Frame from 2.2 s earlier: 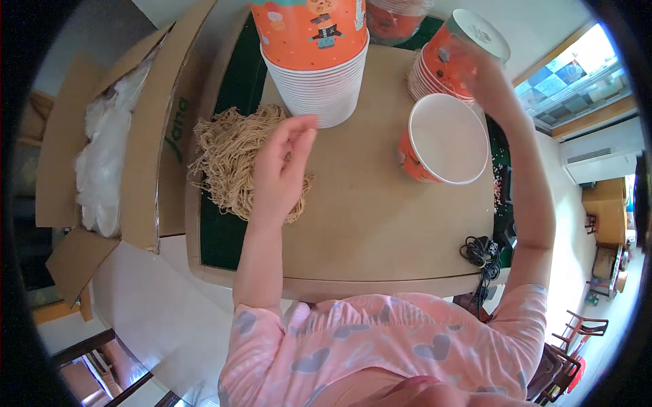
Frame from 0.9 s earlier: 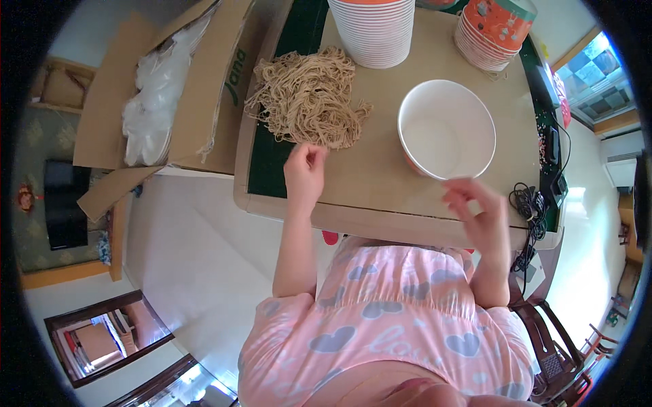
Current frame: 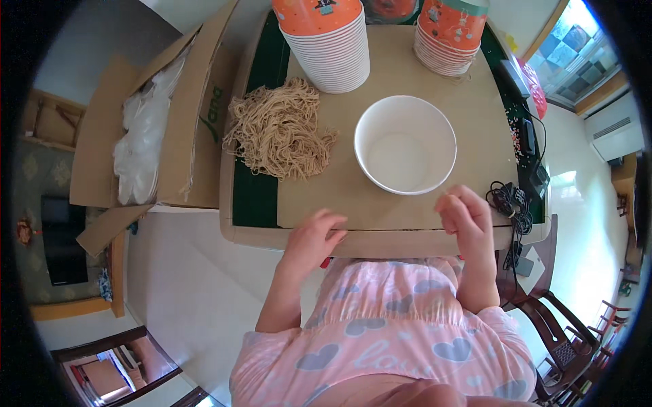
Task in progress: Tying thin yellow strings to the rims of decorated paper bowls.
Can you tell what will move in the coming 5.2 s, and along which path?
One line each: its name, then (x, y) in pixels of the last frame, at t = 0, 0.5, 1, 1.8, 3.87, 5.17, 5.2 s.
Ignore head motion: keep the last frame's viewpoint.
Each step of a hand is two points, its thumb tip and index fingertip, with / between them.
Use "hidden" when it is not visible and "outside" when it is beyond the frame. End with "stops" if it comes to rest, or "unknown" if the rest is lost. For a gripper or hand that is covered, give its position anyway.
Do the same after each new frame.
orange decorated paper bowl: (405, 146) (401, 124) (404, 113) (390, 122) (382, 142) (385, 155) (384, 155)
thin yellow string: (392, 226) (416, 231) (416, 213) (421, 209) hidden (368, 233) (368, 232)
left hand: (343, 232)/(340, 223) (398, 135)/(400, 126) (404, 139)/(418, 120) (390, 137)/(389, 125) (413, 164)/(411, 165) (424, 183)/(424, 184) (424, 184)/(424, 185)
right hand: (446, 197)/(437, 209) (476, 177)/(462, 178) (428, 139)/(422, 140) (424, 145)/(420, 142) (398, 201)/(398, 195) (453, 141)/(451, 136) (455, 143)/(452, 137)

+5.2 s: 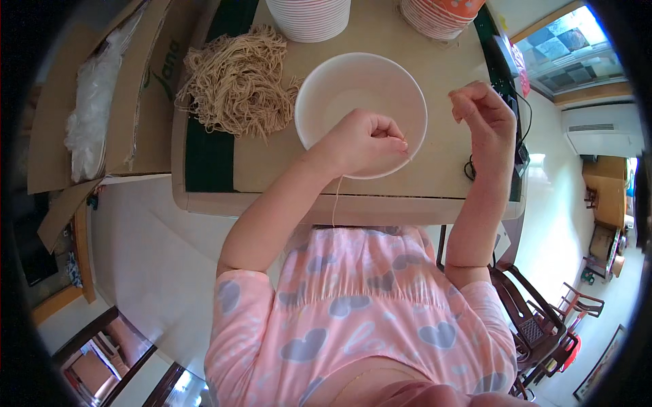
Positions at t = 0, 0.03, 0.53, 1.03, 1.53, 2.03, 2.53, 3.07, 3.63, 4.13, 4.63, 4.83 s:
orange decorated paper bowl: (361, 112) (359, 112) (359, 108) (360, 107) (362, 104) (365, 94) (362, 94) (363, 86) (361, 79) (358, 79) stops
thin yellow string: (337, 198) (337, 198) (339, 190) (340, 186) (341, 193) (338, 199) (336, 198) (346, 160) (338, 163) (334, 173) (377, 111) (374, 110)
left hand: (404, 147)/(402, 148) (404, 148)/(403, 149) (409, 140)/(403, 142) (405, 139)/(406, 134) (398, 147)/(406, 134) (401, 134)/(394, 126) (379, 138)/(380, 132) (393, 109)/(391, 118) (380, 108)/(381, 108) (374, 113)/(380, 106) (366, 109)/(368, 105) (363, 109)/(364, 105)
right hand: (444, 104)/(441, 99) (446, 107)/(443, 99) (415, 129)/(407, 119) (416, 126)/(408, 120) (410, 120)/(412, 117) (405, 119)/(405, 116) (400, 121)/(401, 118) (397, 119)/(395, 112) (392, 121)/(387, 99) (384, 116)/(384, 113) (381, 122)/(386, 111) (383, 121)/(384, 107)

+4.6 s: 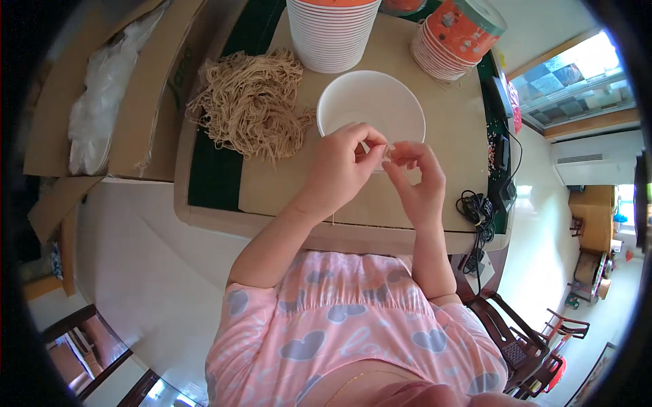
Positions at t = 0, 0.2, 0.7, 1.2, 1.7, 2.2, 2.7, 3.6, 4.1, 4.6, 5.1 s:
orange decorated paper bowl: (371, 119) (371, 119) (370, 121) (370, 123) (369, 125) (362, 128) (362, 132) (362, 131) (364, 131) (362, 138) (362, 130)
thin yellow string: (388, 151) (385, 149) (381, 148) (382, 146) (385, 145) (376, 142) (380, 145) (375, 145) (397, 151) (436, 162) (439, 151)
left hand: (379, 148)/(381, 144) (376, 148)/(377, 144) (372, 145)/(371, 141) (372, 145)/(370, 141) (371, 141)/(370, 137) (366, 140)/(366, 136) (365, 145)/(364, 140) (362, 133)/(358, 131) (383, 158)/(377, 155) (434, 169)/(425, 178) (442, 163)/(436, 174)
right hand: (390, 160)/(396, 151) (391, 159)/(394, 147) (386, 154)/(391, 147) (384, 153)/(388, 146) (383, 151)/(386, 142) (384, 149)/(389, 145) (377, 150)/(380, 145) (376, 154)/(379, 151) (406, 151)/(407, 145) (420, 176)/(430, 173) (406, 173)/(413, 170)

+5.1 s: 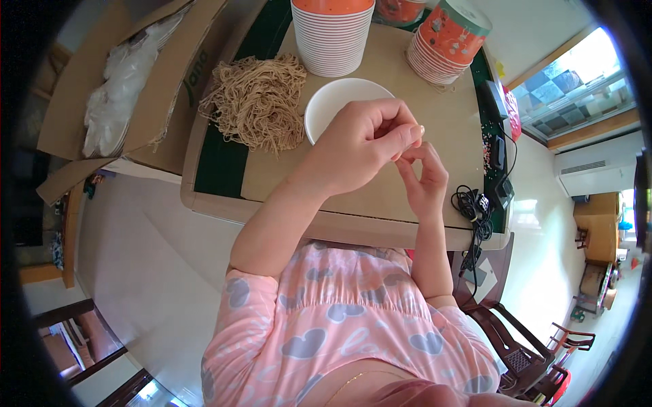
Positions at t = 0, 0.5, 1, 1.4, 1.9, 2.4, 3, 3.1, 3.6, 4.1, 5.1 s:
orange decorated paper bowl: (354, 120) (371, 152) (328, 109) (355, 167) (387, 129) (383, 122) (383, 122) (383, 122) (377, 107) (377, 102) (422, 98)
thin yellow string: (421, 132) (407, 128) (442, 106) (399, 108) (356, 100) (372, 118) (364, 161) (360, 166) (394, 185) (378, 161) (426, 116)
left hand: (417, 133)/(413, 145) (414, 101)/(414, 120) (433, 107)/(442, 110) (372, 82)/(393, 78) (338, 106)/(352, 110) (351, 134)/(363, 132) (357, 178)/(363, 179) (354, 180)/(360, 181) (369, 148)/(379, 125) (381, 131)/(390, 121) (434, 131)/(437, 123)
right hand: (395, 160)/(401, 157) (390, 161)/(394, 160) (376, 166)/(387, 155) (398, 152)/(401, 142) (378, 88)/(374, 79) (363, 195)/(361, 194) (455, 198)/(457, 188) (469, 201)/(472, 196) (413, 288)/(404, 276) (396, 172)/(401, 150) (427, 152)/(445, 129)

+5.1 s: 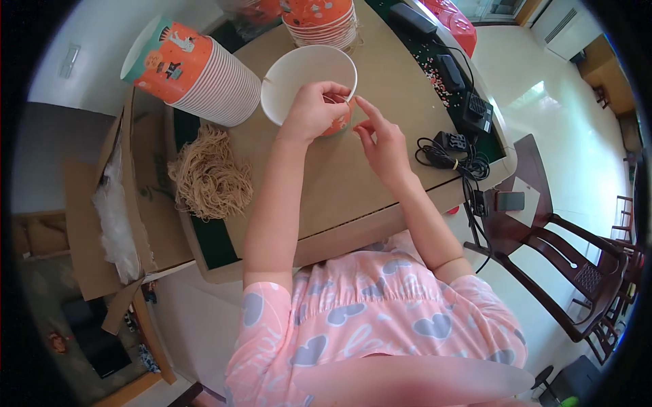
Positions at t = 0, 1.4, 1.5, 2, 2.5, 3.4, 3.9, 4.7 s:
orange decorated paper bowl: (310, 90) (268, 150) stops
thin yellow string: (331, 99) (291, 182) (293, 182) (297, 185) (301, 183) (301, 181) (305, 181) (305, 160)
left hand: (348, 108)/(350, 95) (324, 225)/(323, 210) (325, 226)/(324, 211) (314, 203)/(305, 207) (295, 163)/(301, 154) (287, 157)/(288, 154) (290, 156)/(289, 152) (274, 179)/(252, 151)
right hand: (360, 130)/(357, 97) (325, 217)/(327, 207) (328, 215)/(328, 206) (317, 214)/(320, 206) (318, 170)/(323, 165) (337, 144)/(338, 137) (372, 108)/(374, 92) (306, 153)/(304, 148)

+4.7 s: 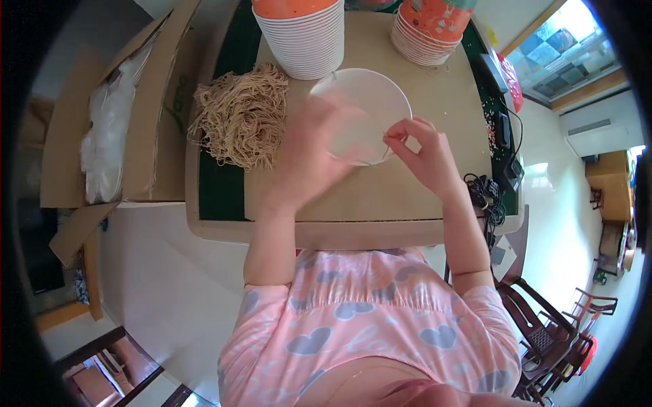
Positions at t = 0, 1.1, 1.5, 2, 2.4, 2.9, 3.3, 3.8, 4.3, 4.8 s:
orange decorated paper bowl: (362, 117) (355, 126) (355, 126) (355, 126) (348, 120) (347, 122) (342, 122) stops
thin yellow string: (387, 148) (399, 153) (396, 156) (399, 155) (388, 156) (385, 153) (381, 151) (368, 146) (376, 150) (371, 151)
left hand: (359, 152)/(355, 114) (392, 163)/(386, 161) (394, 162)/(386, 159) (395, 164)/(384, 159) (381, 166)/(382, 159) (377, 160)/(375, 155) (376, 146)/(371, 147) (376, 147)/(373, 146) (369, 148)/(370, 144) (361, 149)/(360, 144)
right hand: (392, 142)/(392, 136) (414, 151)/(414, 133) (407, 155)/(407, 146) (409, 154)/(410, 153) (399, 151)/(398, 147) (390, 151)/(389, 148) (386, 155)/(390, 150) (386, 159)/(382, 147) (383, 151)/(385, 146) (381, 154)/(386, 143)

